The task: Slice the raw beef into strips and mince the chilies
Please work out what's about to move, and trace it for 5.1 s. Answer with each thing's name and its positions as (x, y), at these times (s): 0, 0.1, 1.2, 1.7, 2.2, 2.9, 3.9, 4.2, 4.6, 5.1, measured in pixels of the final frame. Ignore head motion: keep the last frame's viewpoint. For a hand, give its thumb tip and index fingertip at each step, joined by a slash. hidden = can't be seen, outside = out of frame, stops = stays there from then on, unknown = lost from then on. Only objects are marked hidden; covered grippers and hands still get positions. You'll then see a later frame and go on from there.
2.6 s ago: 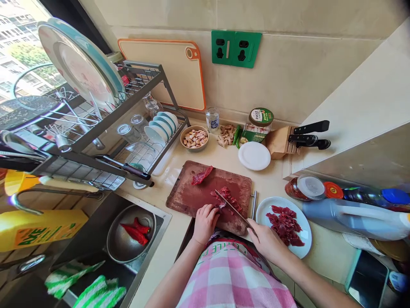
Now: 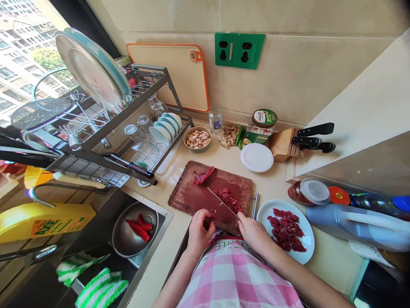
kitchen knife: (227, 207) (228, 206) (231, 221) (225, 215) (219, 208) (212, 202) (224, 217) (223, 215) (221, 214) (232, 209)
small piece of raw beef: (208, 222) (205, 222) (212, 211) (211, 211) (211, 211) (210, 209) (211, 213) (210, 211) stops
left hand: (209, 222)/(211, 218) (210, 218)/(210, 213) (214, 211)/(215, 206) (212, 210)/(215, 204) (212, 208)/(215, 204) (212, 209)/(215, 205) (212, 210)/(214, 205) stops
right hand: (240, 222)/(237, 221) (241, 221)/(238, 219) (253, 238)/(246, 235) (245, 232)/(240, 230) (239, 225)/(235, 226) (230, 221)/(227, 220) (245, 233)/(241, 233) (242, 230)/(238, 231) (239, 227)/(235, 228) (251, 224)/(247, 225)

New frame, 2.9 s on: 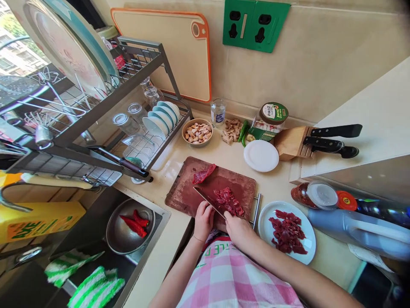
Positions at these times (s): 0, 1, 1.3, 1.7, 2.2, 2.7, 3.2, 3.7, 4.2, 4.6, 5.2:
kitchen knife: (213, 204) (226, 220) (225, 218) (223, 216) (235, 212) (229, 221) (216, 209) (216, 206) (226, 218) (224, 217) (205, 203)
right hand: (232, 224)/(229, 223) (248, 238)/(244, 237) (245, 235)/(241, 235) (242, 231)/(238, 231) (255, 229)/(251, 229) (252, 237)/(246, 236) (239, 225)/(235, 225) (233, 218)/(230, 218) (250, 234)/(246, 234) (244, 229)/(240, 230) (226, 214)/(223, 214)

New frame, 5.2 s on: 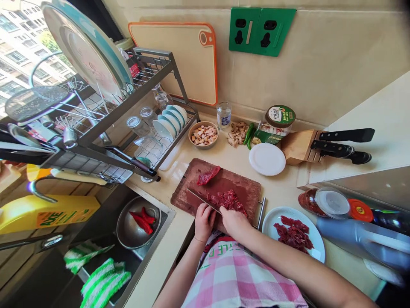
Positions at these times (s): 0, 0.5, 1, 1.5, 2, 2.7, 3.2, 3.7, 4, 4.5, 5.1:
kitchen knife: (208, 204) (226, 219) (225, 219) (217, 212) (219, 204) (222, 216) (221, 214) (222, 213) (230, 222) (218, 213) (214, 204)
right hand: (229, 216)/(225, 216) (251, 235)/(245, 235) (249, 235)/(244, 235) (241, 227)/(237, 228) (233, 217)/(231, 217) (246, 230)/(242, 232) (240, 225)/(235, 226) (244, 228)/(240, 227) (254, 234)/(249, 236) (242, 225)/(237, 226) (230, 215)/(228, 216)

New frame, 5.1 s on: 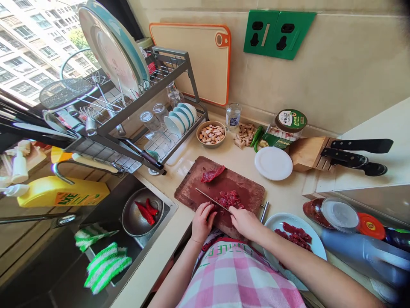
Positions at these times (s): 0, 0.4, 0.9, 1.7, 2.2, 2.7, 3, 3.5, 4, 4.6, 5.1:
kitchen knife: (216, 202) (224, 216) (224, 217) (216, 200) (231, 206) (229, 220) (227, 217) (230, 220) (228, 212) (227, 218) (226, 217)
right hand: (231, 215)/(229, 215) (249, 231)/(244, 232) (246, 230)/(241, 231) (230, 213)/(228, 213) (246, 224)/(241, 223) (251, 236)/(245, 234) (252, 236)/(247, 237) (250, 237)/(245, 238) (246, 228)/(243, 229) (250, 237)/(245, 237) (244, 234)/(239, 234)

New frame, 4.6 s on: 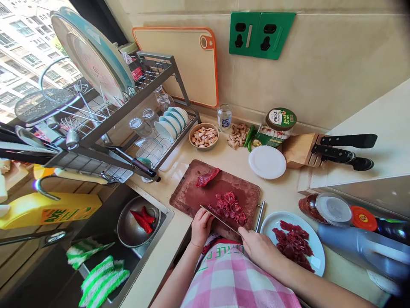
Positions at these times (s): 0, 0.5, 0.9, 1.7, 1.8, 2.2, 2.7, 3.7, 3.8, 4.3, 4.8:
kitchen knife: (224, 222) (223, 220) (224, 215) (226, 225) (224, 223) (212, 212) (229, 230) (228, 223) (225, 228) (227, 229) (222, 221)
right hand: (247, 239)/(243, 240) (242, 237)/(237, 237) (238, 230)/(236, 231) (250, 245)/(245, 246) (250, 245)/(245, 245) (231, 226)/(228, 225) (251, 247)/(246, 247) (248, 241)/(244, 242) (251, 245)/(246, 246) (249, 246)/(243, 245) (243, 236)/(238, 236)

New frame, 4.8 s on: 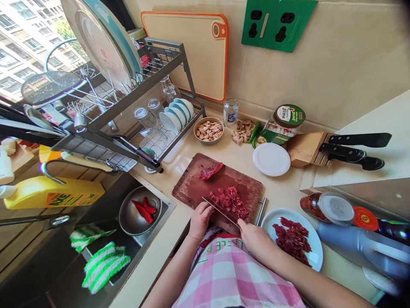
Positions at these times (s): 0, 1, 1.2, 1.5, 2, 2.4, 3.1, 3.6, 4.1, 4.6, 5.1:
kitchen knife: (224, 214) (224, 217) (212, 208) (222, 212) (226, 220) (218, 212) (225, 219) (227, 221) (229, 209) (228, 219) (209, 207)
right hand: (244, 229)/(240, 229) (247, 234)/(242, 235) (233, 224)/(228, 221) (240, 224)/(236, 224) (247, 236)/(242, 236) (239, 230)/(235, 229) (249, 236)/(244, 236) (247, 236)/(242, 236) (244, 226)/(241, 226) (247, 234)/(243, 236) (230, 220)/(226, 220)

